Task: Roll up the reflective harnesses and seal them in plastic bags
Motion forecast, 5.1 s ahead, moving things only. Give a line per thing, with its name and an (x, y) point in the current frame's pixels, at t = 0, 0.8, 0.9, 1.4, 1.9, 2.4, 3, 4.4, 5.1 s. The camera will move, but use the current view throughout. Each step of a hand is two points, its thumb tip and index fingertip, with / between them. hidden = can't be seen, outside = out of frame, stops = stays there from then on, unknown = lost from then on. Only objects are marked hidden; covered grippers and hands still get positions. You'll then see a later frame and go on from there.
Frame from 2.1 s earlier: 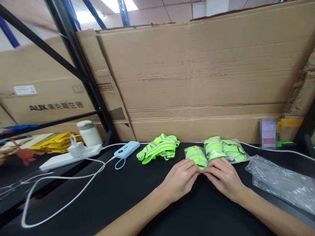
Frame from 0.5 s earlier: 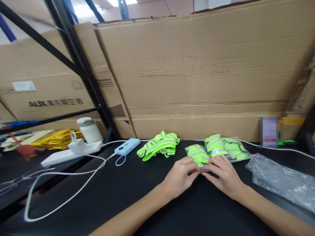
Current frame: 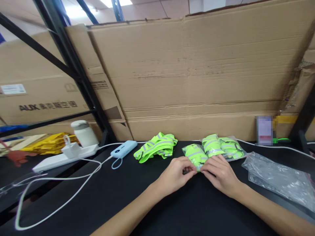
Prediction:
rolled reflective harness in clear plastic bag: (195, 156) (195, 157) (195, 156) (195, 156) (193, 155) (193, 154) (194, 146) (189, 143) (189, 143)
neon green reflective harness: (159, 145) (159, 145) (159, 145) (159, 145) (159, 145) (159, 145) (159, 145) (188, 160) (185, 166)
left hand: (196, 172)/(197, 174) (195, 172)/(197, 176) (195, 172)/(198, 176) (197, 173)/(197, 176) (194, 174)/(193, 178) (192, 169)/(192, 172) (191, 161)/(192, 162) (197, 174)/(197, 167) (196, 182)/(202, 152)
right hand: (203, 169)/(202, 172) (202, 170)/(201, 173) (202, 171)/(200, 172) (201, 172)/(199, 174) (204, 171)/(199, 174) (203, 172)/(195, 170) (201, 176)/(195, 170) (201, 183)/(194, 176) (208, 173)/(198, 164)

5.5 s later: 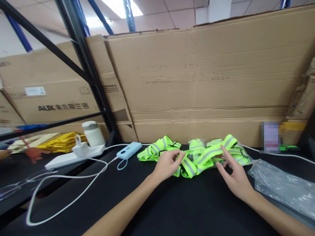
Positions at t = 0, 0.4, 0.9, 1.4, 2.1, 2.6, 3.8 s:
neon green reflective harness: (199, 161) (189, 160) (191, 162) (201, 161) (199, 158) (204, 174) (202, 172)
left hand: (186, 153)/(183, 161) (182, 144)/(181, 148) (175, 141)/(172, 131) (175, 151)/(174, 137) (190, 158)/(194, 158) (196, 168)/(186, 174) (189, 156)/(184, 164)
right hand: (219, 162)/(220, 148) (207, 187)/(199, 173) (205, 177)/(203, 168) (225, 154)/(222, 149) (209, 177)/(205, 163) (217, 166)/(216, 167) (219, 172)/(217, 165)

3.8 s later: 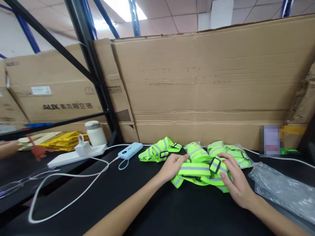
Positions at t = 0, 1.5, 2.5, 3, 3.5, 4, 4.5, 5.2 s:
neon green reflective harness: (203, 173) (204, 164) (207, 127) (207, 129) (209, 139) (209, 122) (208, 132) (209, 143)
left hand: (190, 157)/(185, 165) (170, 136)/(175, 136) (171, 91)/(170, 98) (166, 95)/(172, 96) (161, 81)/(175, 83) (169, 84)/(168, 98) (166, 92)/(177, 95) (173, 103)/(177, 106)
right hand: (220, 174)/(218, 167) (229, 155)/(231, 149) (248, 88)/(254, 107) (245, 89)/(255, 109) unknown

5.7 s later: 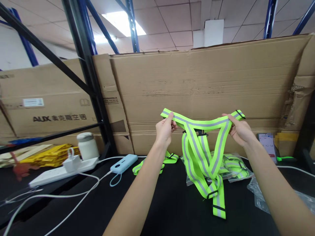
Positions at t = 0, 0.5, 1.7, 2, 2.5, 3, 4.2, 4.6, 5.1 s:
neon green reflective harness: (206, 154) (207, 154) (202, 152) (201, 154) (212, 157) (211, 157) (212, 165) (208, 163) (209, 160)
left hand: (176, 111)/(174, 121) (175, 113)/(173, 113) (162, 113)/(164, 114) (163, 112)/(163, 113) (173, 123)/(170, 122) (171, 126)/(164, 126) (180, 136)/(173, 135) (178, 131)/(170, 134) (178, 127)/(171, 128)
right hand: (227, 116)/(224, 115) (228, 114)/(234, 115) (234, 109)/(236, 116) (233, 116)/(236, 114) (248, 111)/(253, 112) (245, 115)/(247, 111) (235, 124)/(233, 125) (227, 137)/(230, 136) (229, 132)/(230, 131)

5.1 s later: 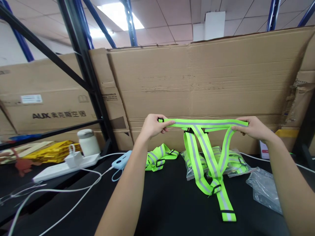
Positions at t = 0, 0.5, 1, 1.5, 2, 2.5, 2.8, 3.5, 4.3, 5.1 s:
neon green reflective harness: (209, 155) (207, 154) (206, 153) (207, 152) (207, 160) (208, 168) (213, 165) (218, 161) (227, 145) (207, 150)
left hand: (178, 123)/(171, 124) (173, 120)/(166, 120) (172, 119)/(166, 119) (170, 116)/(166, 115) (185, 116)/(180, 114) (195, 117)/(188, 113) (193, 116)/(187, 115) (218, 149)/(222, 150) (229, 198)/(229, 189) unknown
right hand: (229, 128)/(230, 127) (239, 123)/(237, 115) (240, 120)/(238, 112) (239, 118)/(239, 113) (231, 133)/(231, 128) (199, 150)/(197, 143) (207, 144)/(206, 141) (212, 130)/(210, 126) (229, 106)/(231, 96) (201, 146)/(198, 141)

